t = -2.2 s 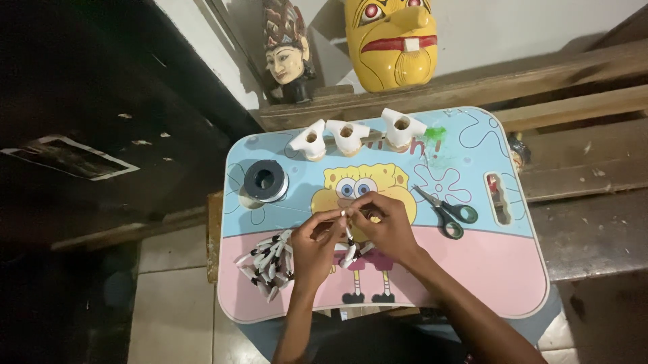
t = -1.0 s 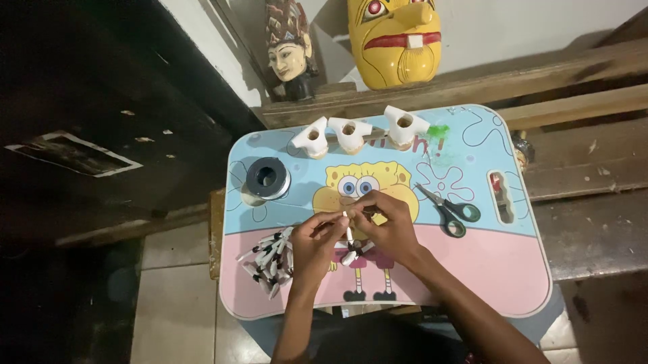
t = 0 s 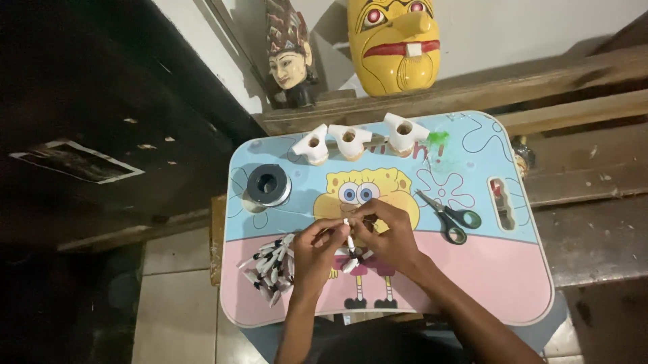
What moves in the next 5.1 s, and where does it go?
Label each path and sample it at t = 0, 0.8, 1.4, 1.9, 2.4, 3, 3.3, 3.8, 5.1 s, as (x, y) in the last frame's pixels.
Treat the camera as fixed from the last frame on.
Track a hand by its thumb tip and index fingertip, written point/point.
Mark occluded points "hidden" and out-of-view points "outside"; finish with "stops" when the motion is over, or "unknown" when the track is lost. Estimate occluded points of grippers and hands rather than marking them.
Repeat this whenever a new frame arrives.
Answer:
white puppet arm with black band: (350, 244) (349, 249) (348, 250) (344, 249) (338, 253) (336, 253) (336, 253) (340, 251) (342, 253)
left hand: (349, 229)/(346, 222) (347, 236)/(344, 230) (343, 236)/(345, 231) (344, 235)/(340, 230) (337, 236)/(336, 233) (336, 237)/(333, 232) (336, 235)/(332, 231) (337, 237)/(332, 229) (342, 240)/(336, 229)
right hand: (352, 219)/(353, 218) (349, 225)/(350, 225) (349, 226)/(352, 228) (346, 229)/(350, 227) (347, 226)/(347, 225) (348, 227)/(344, 221) (344, 227)/(338, 218) (345, 228)/(342, 227) (345, 233)/(342, 229)

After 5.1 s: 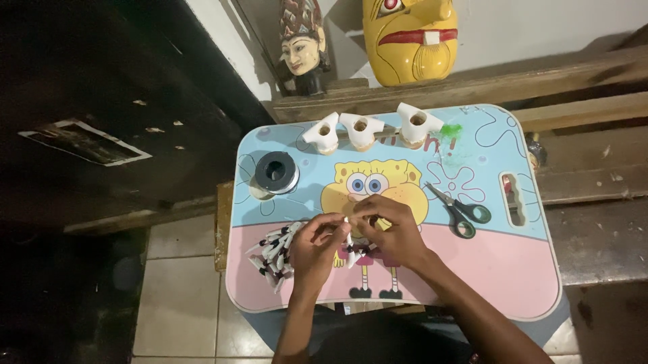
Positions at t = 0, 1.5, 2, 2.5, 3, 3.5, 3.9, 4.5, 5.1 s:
white puppet arm with black band: (349, 241) (352, 232) (356, 231) (357, 227) (358, 226) (359, 227) (351, 228) stops
thin white thread: (342, 214) (344, 214) (341, 215) (346, 212) (342, 214) (342, 212) (333, 204) (340, 198) (339, 210)
left hand: (350, 228)/(343, 217) (344, 220)/(345, 216) (317, 212)/(322, 212) (299, 209)/(305, 208) (294, 209)/(298, 209) (310, 211)/(315, 212) (278, 209)/(282, 208) (268, 206)/(266, 206) (316, 203)/(317, 199)

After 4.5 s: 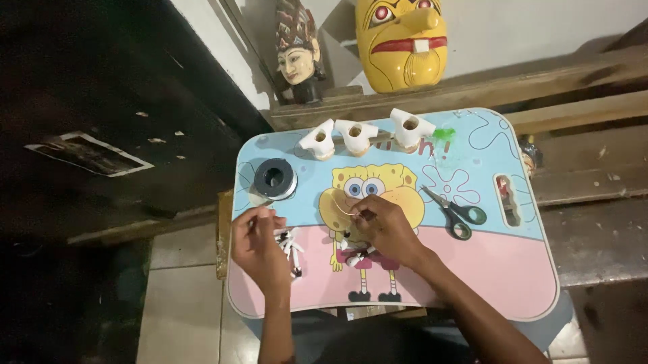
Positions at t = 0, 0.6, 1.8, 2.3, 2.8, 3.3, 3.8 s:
white puppet arm with black band: (360, 256) (360, 256) (360, 256) (360, 256) (360, 256) (358, 242) (339, 223)
thin white thread: (335, 202) (335, 214) (339, 216) (330, 219) (325, 217) (330, 223) (329, 216)
left hand: (265, 211)/(264, 211) (312, 208)/(313, 204) (318, 227)/(319, 224) (319, 225)/(318, 221) (324, 221)/(320, 220) (326, 225)/(318, 221) (329, 222)/(326, 217)
right hand: (357, 219)/(354, 216) (357, 219)/(351, 213) (367, 218)/(356, 209) (367, 211)/(359, 194) (377, 260)/(372, 252) (362, 243)/(350, 232) (342, 233)/(337, 220)

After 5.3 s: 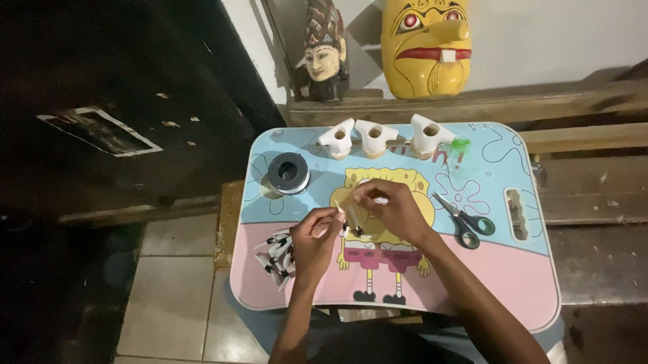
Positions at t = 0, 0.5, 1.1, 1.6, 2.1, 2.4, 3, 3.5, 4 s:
white puppet arm with black band: (344, 222) (355, 214) (350, 216) (348, 218) (348, 218) (348, 220) (348, 219) (347, 221) (341, 225)
thin white thread: (339, 205) (362, 198) (344, 195) (343, 198) (345, 197) (344, 199) (348, 200) (342, 203) (342, 203)
left hand: (345, 216)/(341, 211) (360, 211)/(359, 205) (336, 199)/(332, 192) (337, 198)/(334, 196) (343, 200)/(342, 193) (331, 198)/(329, 184) (347, 202)/(349, 198) (334, 195)/(336, 191) (331, 192)/(335, 191)
right hand: (356, 199)/(352, 194) (371, 188)/(368, 184) (357, 197)/(353, 191) (351, 204)/(348, 201) (347, 211)/(342, 201) (353, 208)/(348, 202) stops

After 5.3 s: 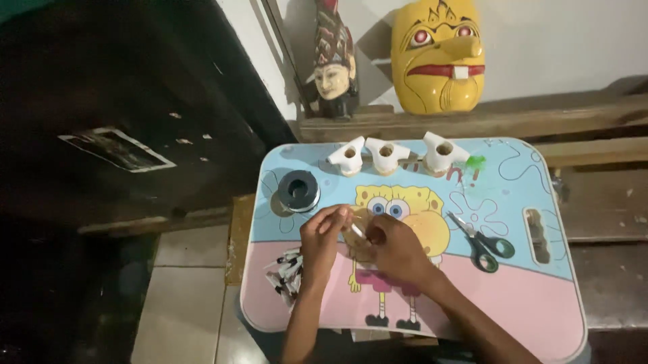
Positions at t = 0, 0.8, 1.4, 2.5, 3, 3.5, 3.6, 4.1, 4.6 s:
white puppet arm with black band: (359, 233) (383, 211) (381, 216) (385, 214) (384, 216) (384, 217) (382, 217) (377, 218) (374, 221)
thin white thread: (352, 215) (373, 214) (372, 219) (372, 221) (371, 220) (370, 221) (369, 221) (363, 216) (363, 215)
left hand: (344, 209)/(347, 206) (366, 217)/(369, 216) (369, 223)/(372, 223) (370, 228)/(370, 229) (368, 226)/(369, 229) (367, 226)/(367, 229) (368, 225)/(368, 228) (362, 220)/(362, 218) (360, 221)/(362, 215)
right hand: (366, 247)/(368, 238) (390, 224)/(381, 213) (385, 230)/(379, 220) (399, 217)/(383, 208) (398, 220)/(381, 208) (395, 222)/(381, 211) (391, 223)/(380, 211) (387, 225)/(377, 216) (383, 228)/(369, 221)

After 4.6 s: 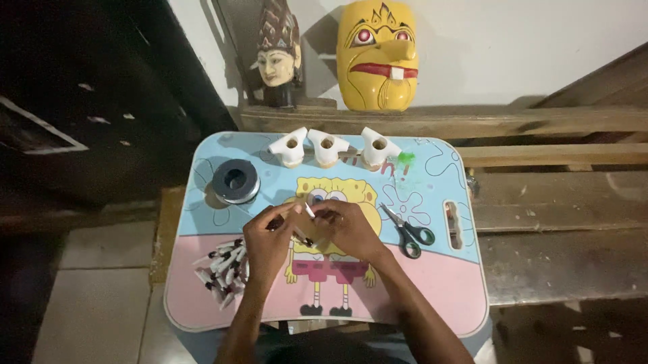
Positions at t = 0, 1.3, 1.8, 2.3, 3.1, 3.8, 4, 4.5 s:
white puppet arm with black band: (311, 211) (309, 211) (310, 211) (310, 212) (305, 213) (312, 230) (312, 236) (311, 237)
thin white thread: (300, 204) (299, 208) (299, 209) (299, 211) (297, 209) (310, 216) (313, 214) (313, 209)
left hand: (296, 210)/(299, 204) (299, 217)/(301, 212) (298, 215)/(301, 213) (299, 214)/(300, 213) (298, 213)/(298, 209) (306, 221)/(305, 216) (305, 225)/(303, 218) (303, 230)/(303, 223)
right hand: (320, 218)/(307, 211) (319, 223)/(307, 209) (321, 219)/(306, 209) (322, 218)/(307, 209) (319, 226)/(305, 210) (313, 216)/(311, 210) (317, 207)/(315, 207) (327, 198)/(322, 199)

